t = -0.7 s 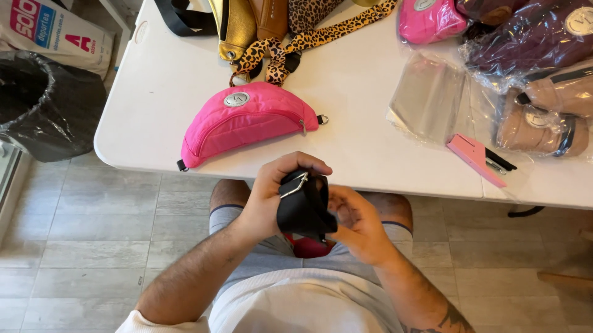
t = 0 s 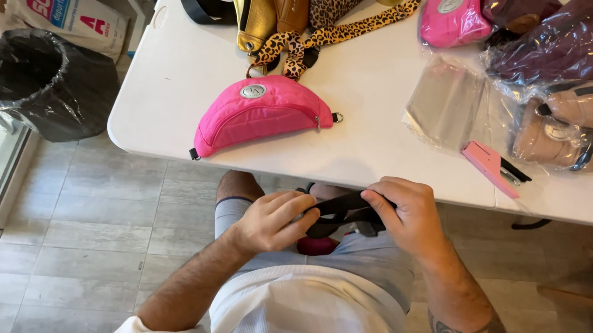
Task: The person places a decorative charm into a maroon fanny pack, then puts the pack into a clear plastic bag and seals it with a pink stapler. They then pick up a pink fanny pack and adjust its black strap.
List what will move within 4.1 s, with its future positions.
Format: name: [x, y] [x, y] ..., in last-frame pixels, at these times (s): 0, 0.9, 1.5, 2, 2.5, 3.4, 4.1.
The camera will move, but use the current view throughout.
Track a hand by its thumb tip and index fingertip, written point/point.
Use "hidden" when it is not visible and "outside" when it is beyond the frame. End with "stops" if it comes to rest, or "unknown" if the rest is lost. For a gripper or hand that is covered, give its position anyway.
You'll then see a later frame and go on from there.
black strap with metal clips: [345, 209] [350, 209] [225, 246] [228, 249] [231, 252] [271, 207] [287, 222]
left hand: [306, 222]/[320, 212] [307, 215]/[313, 205] [238, 301]/[252, 281] [186, 310]/[178, 266] [216, 257]/[210, 236] [268, 185]/[270, 182] [281, 207]/[290, 200]
right hand: [366, 187]/[364, 199] [366, 191]/[366, 179] [268, 226]/[247, 225] unknown

